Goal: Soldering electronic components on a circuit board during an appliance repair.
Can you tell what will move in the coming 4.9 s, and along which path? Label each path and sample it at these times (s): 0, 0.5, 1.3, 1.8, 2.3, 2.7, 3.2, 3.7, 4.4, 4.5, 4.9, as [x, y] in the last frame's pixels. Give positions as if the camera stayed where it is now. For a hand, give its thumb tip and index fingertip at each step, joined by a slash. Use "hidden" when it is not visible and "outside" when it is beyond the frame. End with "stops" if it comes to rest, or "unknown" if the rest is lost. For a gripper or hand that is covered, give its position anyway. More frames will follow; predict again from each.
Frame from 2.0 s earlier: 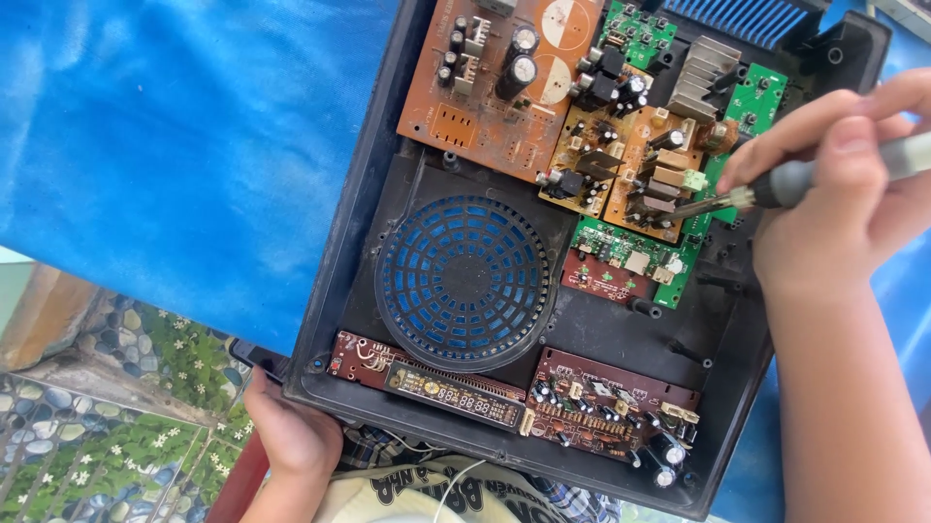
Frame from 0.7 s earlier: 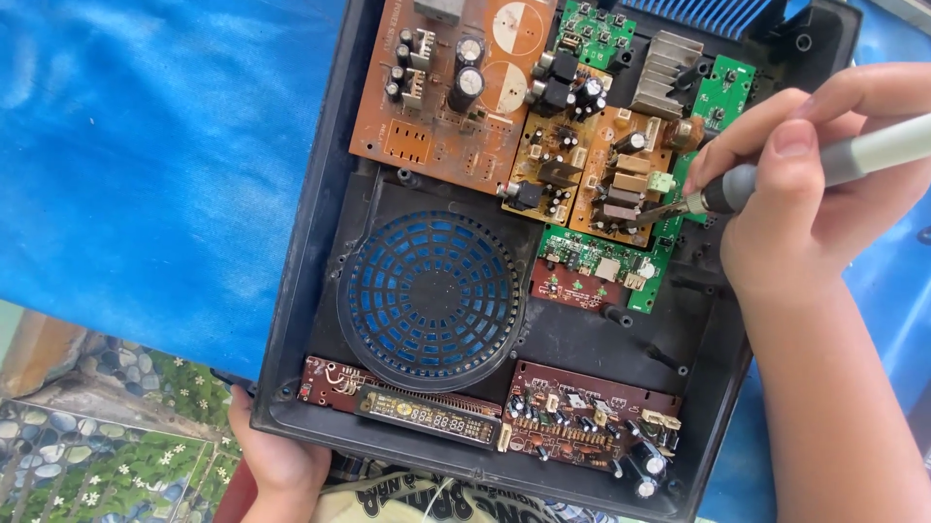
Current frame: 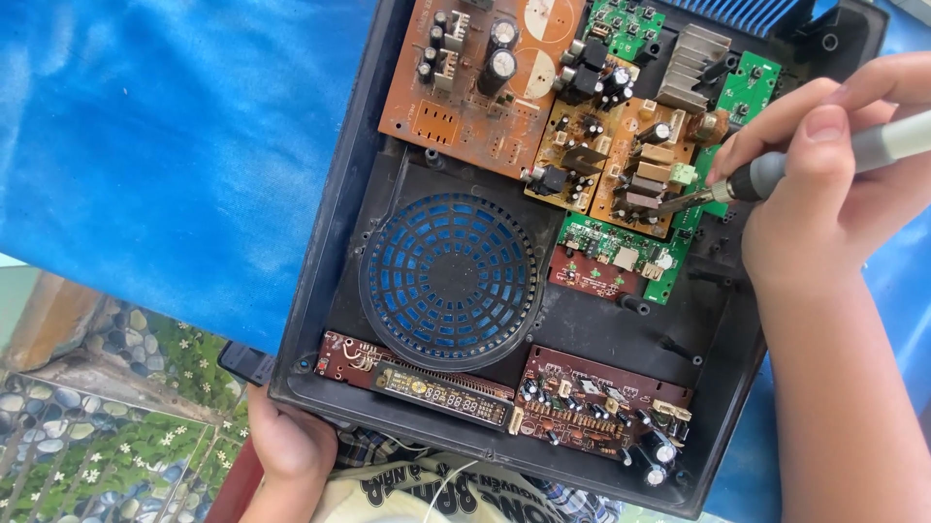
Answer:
gray and white soldering iron: [877, 148] [882, 144] [882, 145] [886, 143] [888, 144] [888, 144] [889, 141] [893, 139] [920, 121] [906, 115] [884, 120]
black smartphone: [255, 368] [255, 364] [256, 365] [256, 364] [256, 364] [258, 370] [270, 385] [273, 388] [272, 391] [275, 388] [265, 377]
left hand: [266, 374]/[291, 343] [266, 374]/[295, 340] [240, 377]/[274, 331] [237, 375]/[274, 332] [238, 375]/[273, 334] [233, 378]/[266, 334] [225, 385]/[278, 332] [228, 384]/[263, 330] [237, 381]/[269, 331] stops
right hand: [832, 112]/[843, 96] [836, 109]/[844, 98] [833, 114]/[846, 95] [837, 113]/[847, 94] [837, 112]/[846, 101] [839, 111]/[844, 102] [843, 109]/[846, 99] [846, 104]/[866, 82] [813, 115]/[851, 93] [784, 121]/[824, 95] [760, 127]/[802, 103]

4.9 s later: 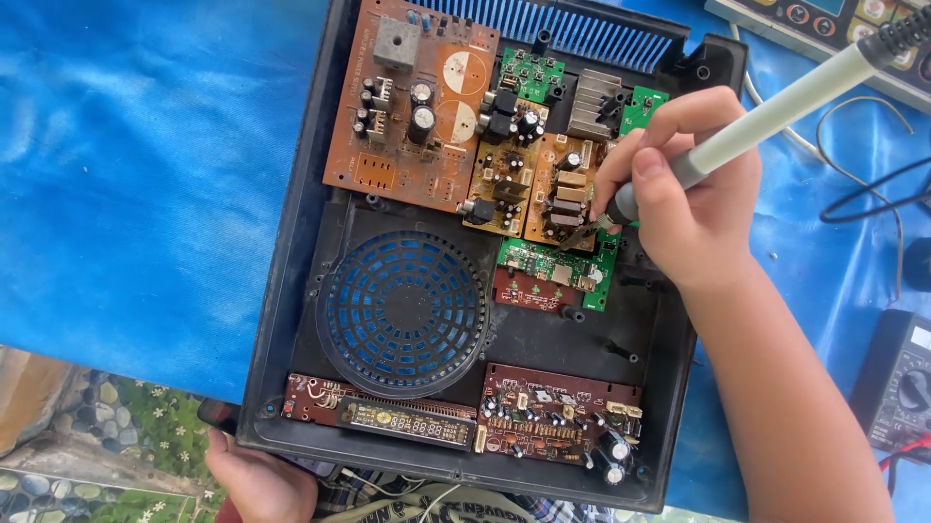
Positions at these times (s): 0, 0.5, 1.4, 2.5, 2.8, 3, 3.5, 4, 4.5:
gray and white soldering iron: [724, 147] [717, 155] [711, 154] [702, 170] [691, 175] stops
black smartphone: [242, 429] [242, 431] [240, 426] [223, 418] stops
left hand: [213, 437]/[243, 386] [212, 433]/[248, 379] [222, 421]/[263, 380] [222, 431]/[261, 388] [226, 427]/[265, 381] [227, 420]/[264, 377] [252, 407]/[275, 383] [266, 410]/[265, 401] [208, 430]/[249, 375]
right hand: [641, 158]/[664, 138] [646, 156]/[671, 136] [640, 157]/[664, 139] [610, 202]/[640, 205] [601, 211]/[628, 214] [602, 208]/[629, 213] [607, 206]/[634, 210] stops

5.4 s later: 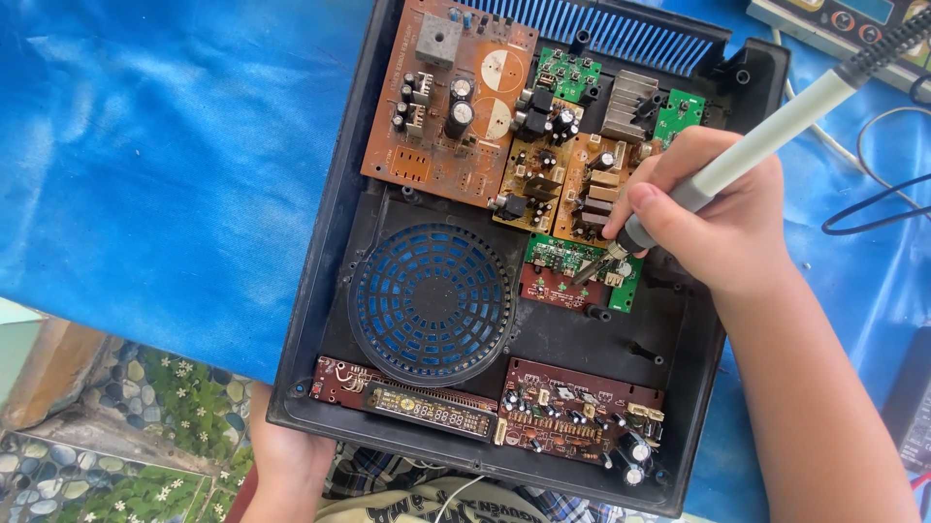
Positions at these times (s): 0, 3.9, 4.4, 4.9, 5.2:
gray and white soldering iron: [724, 169] [773, 141] [882, 88] [822, 200] [799, 207]
right hand: [637, 197]/[665, 206] [660, 179]/[685, 184] [758, 93]/[782, 84] [689, 179]/[744, 150] [681, 182]/[754, 156]

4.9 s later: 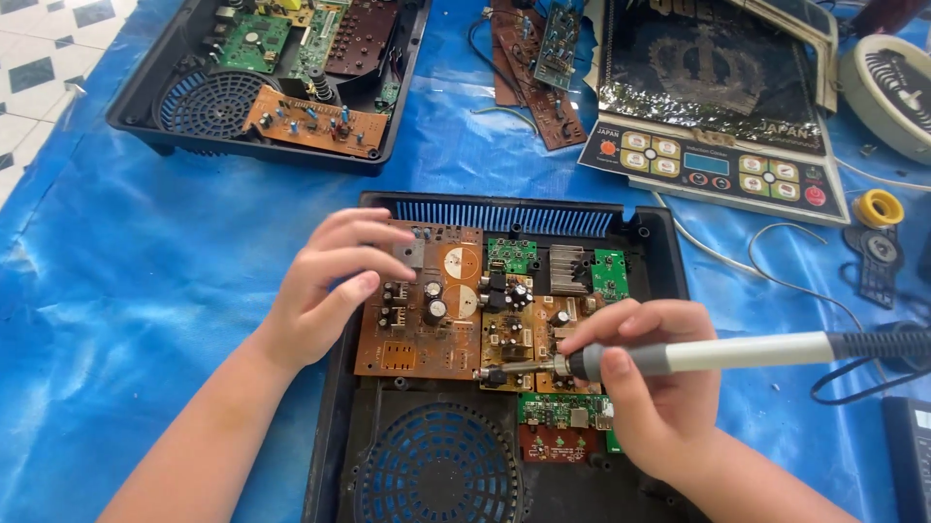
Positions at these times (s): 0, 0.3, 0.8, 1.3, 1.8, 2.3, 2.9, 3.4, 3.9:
gray and white soldering iron: [701, 356] [692, 361] [662, 370] [649, 371] [650, 379] [663, 388] [651, 407] [638, 453] [638, 463]
right hand: [608, 355]/[635, 329] [605, 355]/[644, 331] [579, 360]/[614, 338] [569, 364]/[599, 340] [568, 366]/[600, 345] [575, 375]/[609, 358] [565, 389]/[596, 375] [548, 411]/[581, 409] [552, 414]/[584, 415]

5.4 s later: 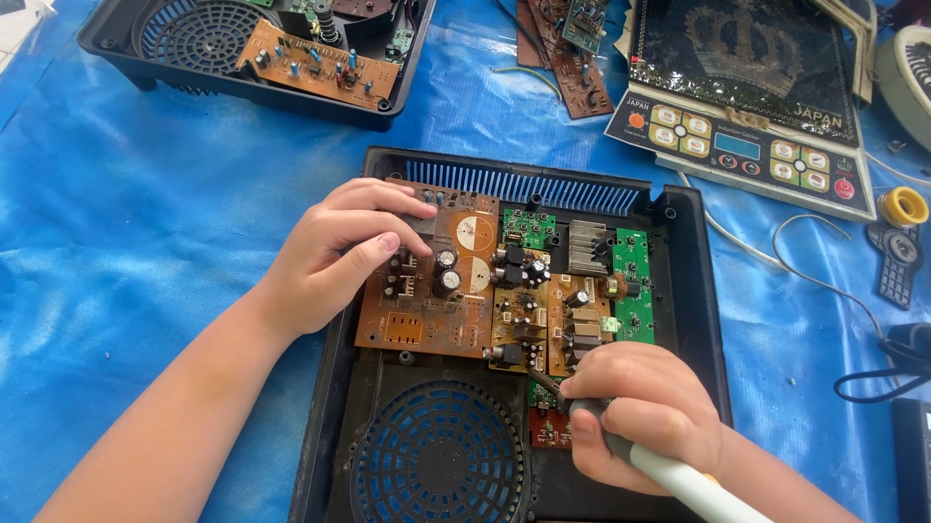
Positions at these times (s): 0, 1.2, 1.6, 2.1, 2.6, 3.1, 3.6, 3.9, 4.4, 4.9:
gray and white soldering iron: [665, 471] [704, 416] [704, 417] [721, 425] [706, 417] [729, 405] [718, 405] [733, 417] [732, 419] [725, 417]
right hand: [570, 416]/[612, 414] [610, 378]/[645, 387] [612, 378]/[646, 390] [620, 385]/[660, 396] [612, 386]/[646, 392] [630, 370]/[665, 379] [622, 370]/[654, 385] [630, 378]/[669, 379] [624, 379]/[662, 382] [622, 380]/[663, 392]

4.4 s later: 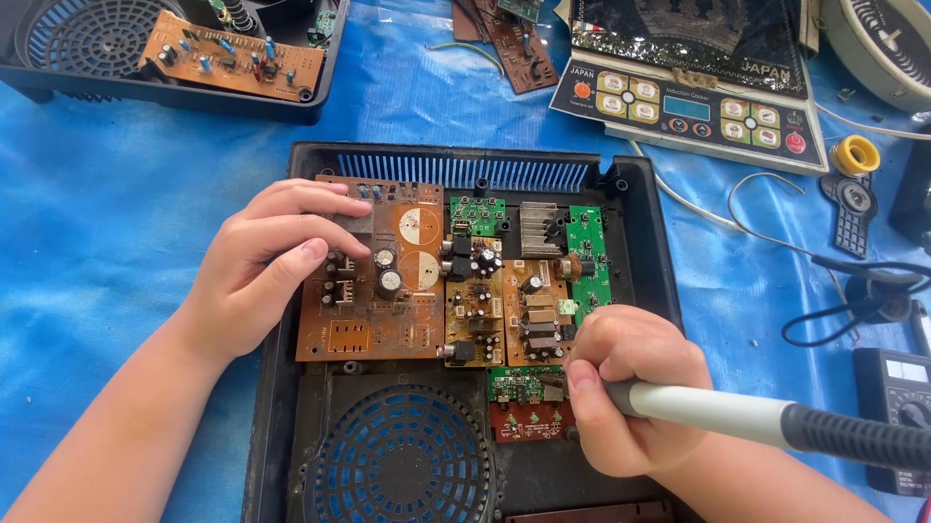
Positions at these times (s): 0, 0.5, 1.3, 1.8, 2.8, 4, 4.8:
gray and white soldering iron: [679, 405] [673, 404] [672, 414] [672, 417] [671, 365] [685, 381] [679, 410]
right hand: [575, 371]/[608, 374] [573, 372]/[611, 384] [571, 378]/[605, 392] [572, 376]/[605, 387] [581, 349]/[606, 350] [587, 351]/[612, 347] [575, 372]/[614, 399]

